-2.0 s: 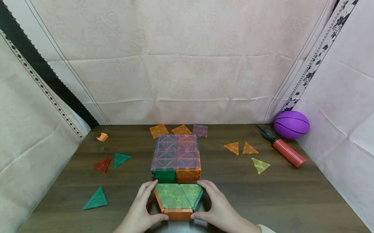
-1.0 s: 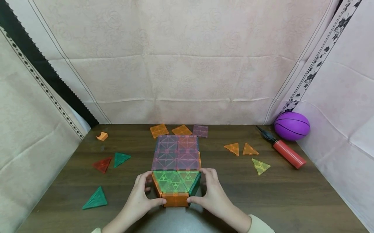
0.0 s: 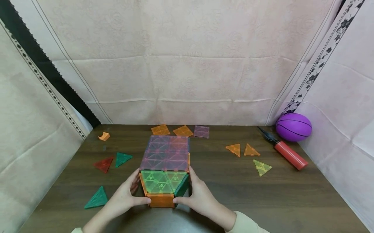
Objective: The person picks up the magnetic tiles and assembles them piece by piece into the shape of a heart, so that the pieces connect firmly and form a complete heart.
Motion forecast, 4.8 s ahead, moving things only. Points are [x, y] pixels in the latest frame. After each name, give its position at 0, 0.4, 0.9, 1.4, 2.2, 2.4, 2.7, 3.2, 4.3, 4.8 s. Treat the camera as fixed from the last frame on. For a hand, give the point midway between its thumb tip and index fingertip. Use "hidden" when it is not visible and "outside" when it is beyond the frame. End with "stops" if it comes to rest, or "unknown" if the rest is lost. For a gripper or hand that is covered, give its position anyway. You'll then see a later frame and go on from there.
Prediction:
green-topped trapezoid tile block: [164, 186] [154, 183] stops
green triangle tile: [98, 199] [98, 199] [98, 199] [100, 197] [108, 190] [109, 189] [109, 188] [109, 189] [166, 185] [194, 193]
yellow triangle tile: [262, 168] [262, 168] [262, 168] [262, 168] [261, 167] [260, 168] [259, 168] [253, 169] [216, 177] [207, 189]
left hand: [144, 181] [134, 175] [121, 176] [102, 190] [104, 189] [107, 187] [110, 186] [108, 188] [164, 183] [193, 194]
right hand: [180, 180] [172, 179] [196, 172] [252, 160] [259, 169] [258, 169] [256, 169] [254, 171] [214, 177] [205, 189]

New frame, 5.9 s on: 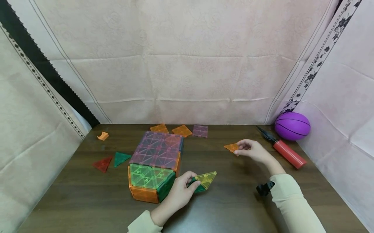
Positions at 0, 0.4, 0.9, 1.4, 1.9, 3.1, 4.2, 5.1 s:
orange triangle tile: [249, 151] [249, 151] [248, 149] [251, 149] [242, 164] [216, 178] stops
left hand: [199, 181] [199, 181] [199, 182] [198, 180] [197, 179] [200, 179] [132, 144] [106, 162]
right hand: [234, 149] [243, 143] [244, 148] [245, 150] [241, 159] [211, 178] [229, 149] [232, 145]

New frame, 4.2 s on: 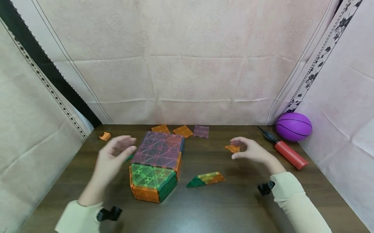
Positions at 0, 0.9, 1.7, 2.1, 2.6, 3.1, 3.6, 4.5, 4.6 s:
orange triangle tile: [233, 149] [233, 148] [238, 154] [237, 152] [218, 158] [199, 176] [198, 183] [213, 192] [215, 192]
red triangle tile: hidden [107, 163] [95, 169] [97, 158] [137, 162] [170, 177] [183, 185] [198, 193] [200, 192]
left hand: [133, 144] [108, 162] [95, 166] [98, 156] [138, 159] [172, 175] [184, 184] [125, 144] [123, 147]
right hand: [229, 149] [233, 145] [234, 152] [234, 150] [216, 157] [196, 175] [194, 183] [205, 191] [207, 191]

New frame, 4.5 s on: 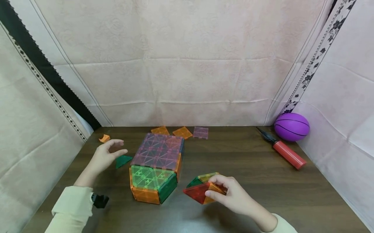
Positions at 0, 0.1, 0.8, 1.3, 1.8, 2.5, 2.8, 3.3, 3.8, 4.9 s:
red triangle tile: [198, 193] [201, 192] [204, 192] [204, 192] [204, 190] [204, 188] [204, 191] [203, 193] [205, 195] [207, 196]
green triangle tile: [122, 161] [122, 161] [124, 159] [118, 163] [104, 150] [167, 184] [182, 196] [191, 198] stops
left hand: [125, 146] [123, 149] [123, 158] [118, 162] [104, 148] [169, 183] [183, 196] [192, 198] [201, 199] [203, 200]
right hand: [205, 191] [207, 191] [211, 190] [210, 189] [210, 187] [211, 186] [211, 189] [210, 192] [212, 195] [215, 160]

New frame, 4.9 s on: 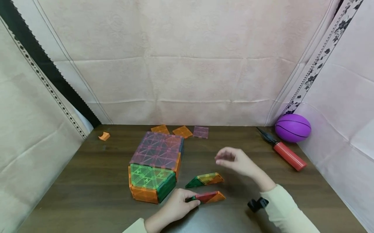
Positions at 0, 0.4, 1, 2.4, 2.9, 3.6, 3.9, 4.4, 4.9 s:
orange triangle tile: [217, 197] [217, 198] [217, 199] [217, 198] [217, 199] [218, 199] [219, 199] [221, 201] [224, 204]
red triangle tile: [206, 197] [206, 198] [205, 199] [205, 198] [206, 199] [207, 199] [208, 199] [210, 199] [212, 204]
purple square tile: [200, 132] [200, 132] [201, 132] [215, 149] [215, 149] [225, 153] [232, 159] [228, 172] [216, 183]
left hand: [201, 201] [201, 201] [201, 202] [201, 202] [201, 202] [202, 203] [203, 202] [205, 203] [207, 206]
right hand: [215, 160] [206, 140] [204, 140] [220, 154] [212, 148] [222, 152] [227, 159] [222, 171] [209, 182]

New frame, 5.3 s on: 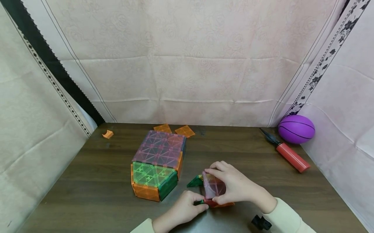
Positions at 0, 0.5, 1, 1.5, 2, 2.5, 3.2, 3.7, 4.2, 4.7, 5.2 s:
orange triangle tile: [226, 204] [227, 203] [227, 204] [225, 205] [223, 206] stops
green triangle tile: [199, 203] [200, 202] [200, 202] [197, 203] [195, 204] [192, 205] stops
orange square tile: [185, 131] [185, 131] [185, 131] [185, 131] [185, 131] [185, 131] [187, 135] [203, 148] [210, 153] [211, 154] [224, 162]
left hand: [208, 208] [207, 209] [207, 208] [204, 210] [203, 211] [201, 211] stops
right hand: [207, 185] [205, 186] [205, 187] [203, 188] [200, 154] [190, 140] [193, 143] [210, 157] [210, 154] [209, 155] [221, 159]

